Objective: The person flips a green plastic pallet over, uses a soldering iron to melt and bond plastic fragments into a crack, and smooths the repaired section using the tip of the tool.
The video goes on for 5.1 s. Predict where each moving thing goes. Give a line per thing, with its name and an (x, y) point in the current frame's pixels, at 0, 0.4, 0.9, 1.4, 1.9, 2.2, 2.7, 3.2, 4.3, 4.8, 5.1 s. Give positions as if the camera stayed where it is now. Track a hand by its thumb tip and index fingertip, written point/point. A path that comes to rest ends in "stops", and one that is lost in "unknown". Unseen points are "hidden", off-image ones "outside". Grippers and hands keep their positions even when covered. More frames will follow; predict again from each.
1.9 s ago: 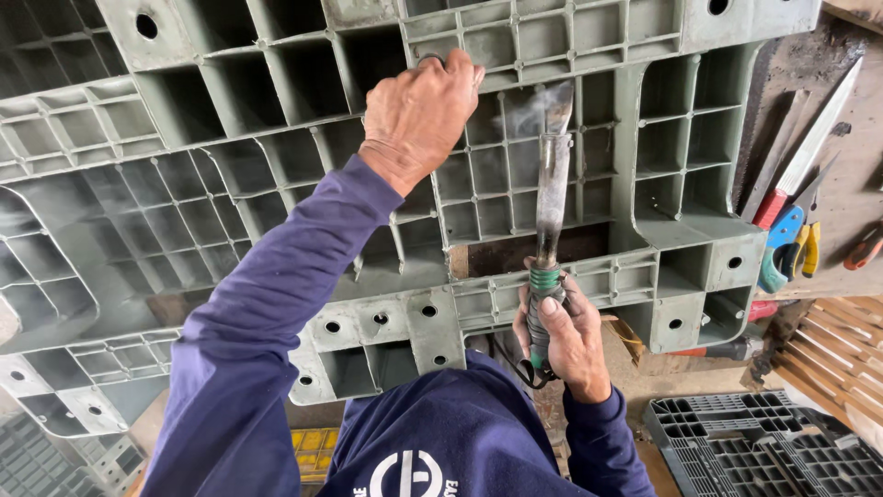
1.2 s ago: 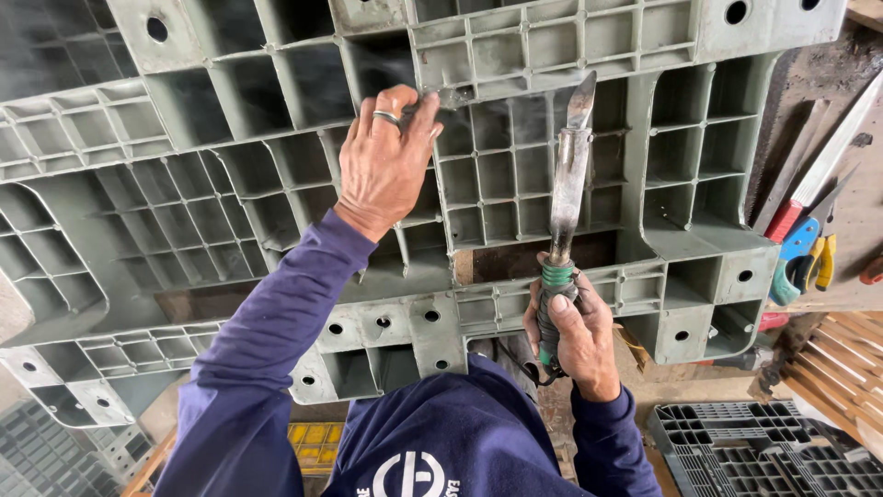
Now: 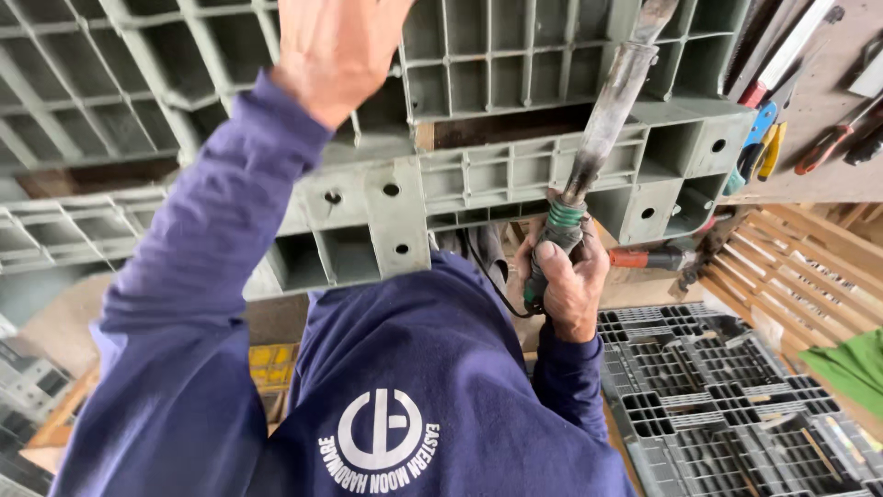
soldering iron with green handle: (579, 177) (521, 231) (509, 260) (499, 264) (368, 260) (266, 247) (134, 241) (41, 187) outside (173, 214) (252, 192)
crumpled gray-white rag: hidden (411, 261) (428, 288) (381, 277) (305, 289) (183, 309) (18, 253) (7, 228) outside (14, 90) hidden
left hand: (368, 10)/outside (430, 252)/(429, 239) (451, 283)/(438, 265) (387, 255)/(374, 245) (312, 268)/(302, 261) (203, 308)/(167, 286) (37, 249)/outside (28, 222)/outside outside (36, 83)/(17, 61) (144, 55)/(127, 63)
right hand: (545, 245)/(553, 194) (519, 292)/(522, 253) (513, 315)/(509, 275) (501, 320)/(503, 297) (378, 320)/(384, 290) (271, 312)/(287, 268) (131, 306)/(166, 261) (50, 265)/(84, 228) outside/(10, 154) (153, 279)/(178, 245) (257, 256)/(277, 209)

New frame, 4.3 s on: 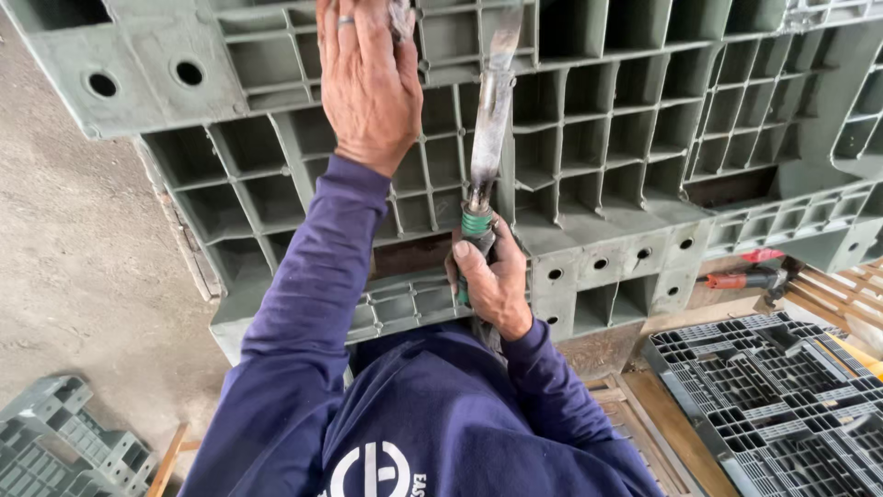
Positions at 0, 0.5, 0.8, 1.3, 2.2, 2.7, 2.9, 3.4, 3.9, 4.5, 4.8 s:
soldering iron with green handle: (480, 186) (618, 248) (694, 224) (641, 173) (654, 189) (635, 237) (628, 228) (597, 213) (583, 215) (580, 217) (586, 212)
crumpled gray-white rag: (402, 19) (451, 162) hidden hidden hidden hidden hidden hidden hidden hidden hidden
left hand: (400, 35)/outside (479, 155)/(454, 140) (514, 130)/(484, 137) (514, 135)/(498, 158) (514, 134)/(494, 146) (524, 158)/(500, 161) (517, 152)/(500, 157) (509, 163)/(490, 161) (505, 166)/(491, 159) stops
right hand: (460, 244)/(465, 211) (605, 303)/(611, 274) (705, 275)/(720, 236) (660, 223)/(652, 189) (670, 235)/(668, 205) (669, 284)/(648, 277) (668, 263)/(637, 271) (636, 227)/(586, 253) (615, 224)/(570, 260) (609, 225)/(563, 262) (616, 218)/(572, 255)

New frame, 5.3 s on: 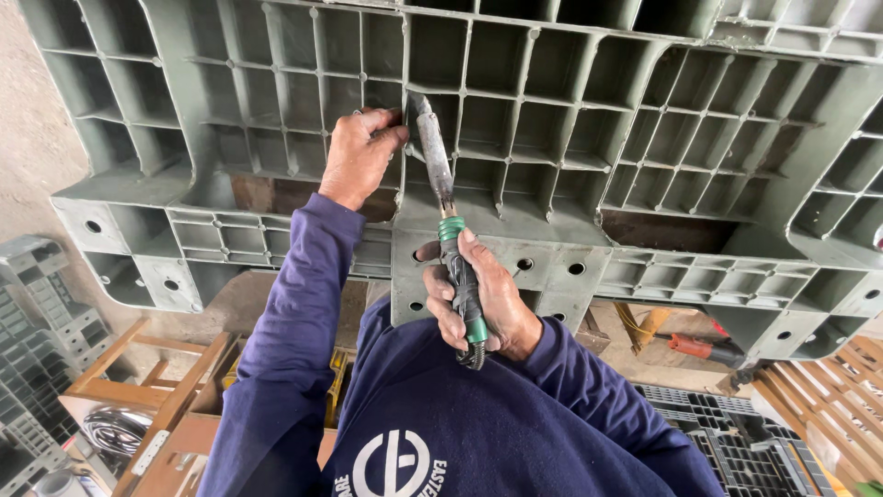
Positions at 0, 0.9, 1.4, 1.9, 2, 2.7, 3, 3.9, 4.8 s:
soldering iron with green handle: (447, 210) (460, 211) (462, 215) (461, 220) (462, 219) (464, 218) stops
left hand: (404, 132)/(405, 118) (417, 147)/(416, 125) (421, 141)/(421, 131) (416, 141)/(417, 120) (416, 141)/(417, 120) (417, 139)/(416, 119) (419, 132)/(420, 125) (419, 129)/(419, 119) (412, 133)/(413, 125)
right hand: (474, 227)/(421, 258) (487, 224)/(440, 255) (488, 227)/(439, 257) (489, 235)/(446, 264) (488, 236)/(445, 263) (489, 233)/(448, 267) (491, 235)/(449, 269) (491, 240)/(452, 266) (495, 237)/(457, 270)

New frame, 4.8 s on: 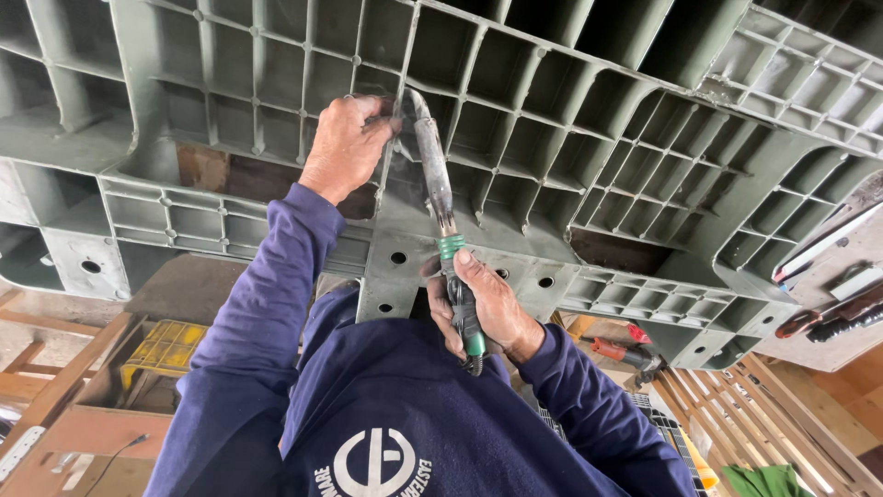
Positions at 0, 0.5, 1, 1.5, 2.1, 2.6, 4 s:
right hand: (472, 249)/(425, 275) (470, 246)/(426, 273) (469, 245)/(424, 276) (466, 248)/(423, 276) (479, 256)/(436, 276) (475, 254)/(434, 275) (485, 244)/(446, 278)

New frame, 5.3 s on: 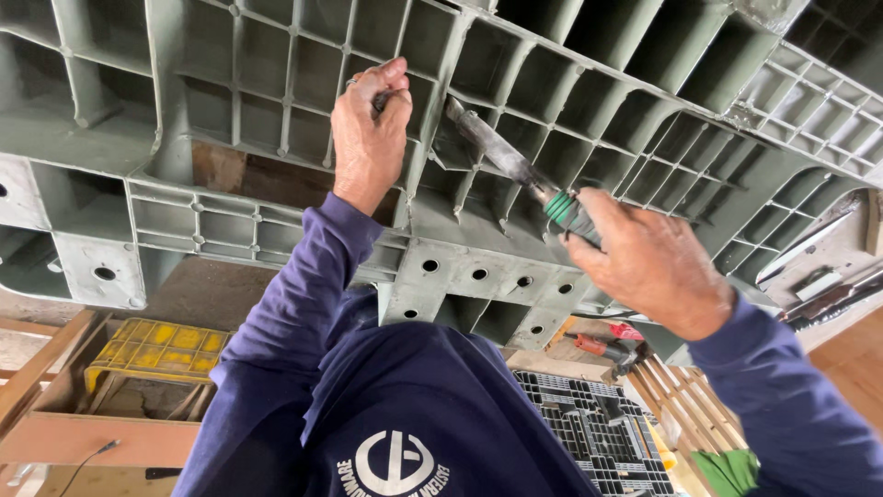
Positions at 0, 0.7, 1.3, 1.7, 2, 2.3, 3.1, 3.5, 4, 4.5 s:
soldering iron with green handle: (542, 191) (549, 181) (536, 183) (527, 195) (530, 174) (549, 172) (534, 206) (532, 200) (543, 183) (543, 204)
crumpled gray-white rag: (382, 101) (389, 101) (389, 100) (376, 94) (407, 64) (415, 71) (406, 138) (408, 137) (408, 138) (415, 120)
left hand: (400, 93)/(402, 69) (407, 97)/(409, 71) (409, 96)/(409, 68) (399, 98)/(396, 63) (418, 77)/(412, 25) (432, 71)/(437, 66) (421, 111)/(417, 100) (413, 115)/(415, 103) (411, 115)/(422, 100) (427, 112)/(433, 96)
right hand: (568, 241)/(584, 222) (579, 241)/(590, 179) (564, 242)/(577, 187) (561, 249)/(572, 212) (565, 233)/(581, 191) (580, 231)/(593, 183) (559, 262)/(565, 212) (554, 262)/(563, 205) (567, 247)/(579, 197) (581, 262)/(576, 221)

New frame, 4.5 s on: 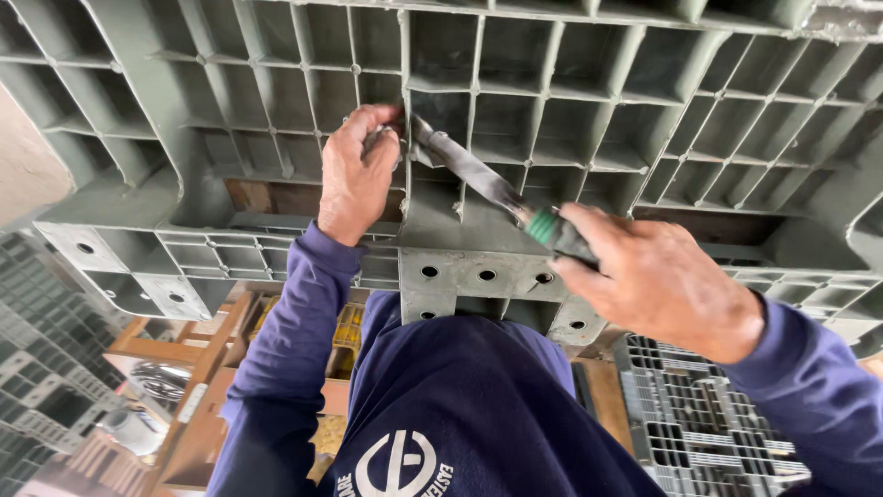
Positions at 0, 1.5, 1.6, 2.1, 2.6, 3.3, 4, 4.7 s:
soldering iron with green handle: (521, 211) (546, 230) (546, 230) (557, 223) (554, 224) (571, 220) stops
left hand: (391, 131)/(397, 113) (416, 162)/(402, 160) (416, 162)/(402, 160) (421, 161)/(402, 160) stops
right hand: (568, 274)/(564, 225) (572, 244)/(580, 274) (570, 244)/(577, 272) (582, 240)/(599, 267) (577, 242)/(594, 264) (603, 232)/(625, 264) (598, 232)/(617, 257) (596, 235)/(615, 266)

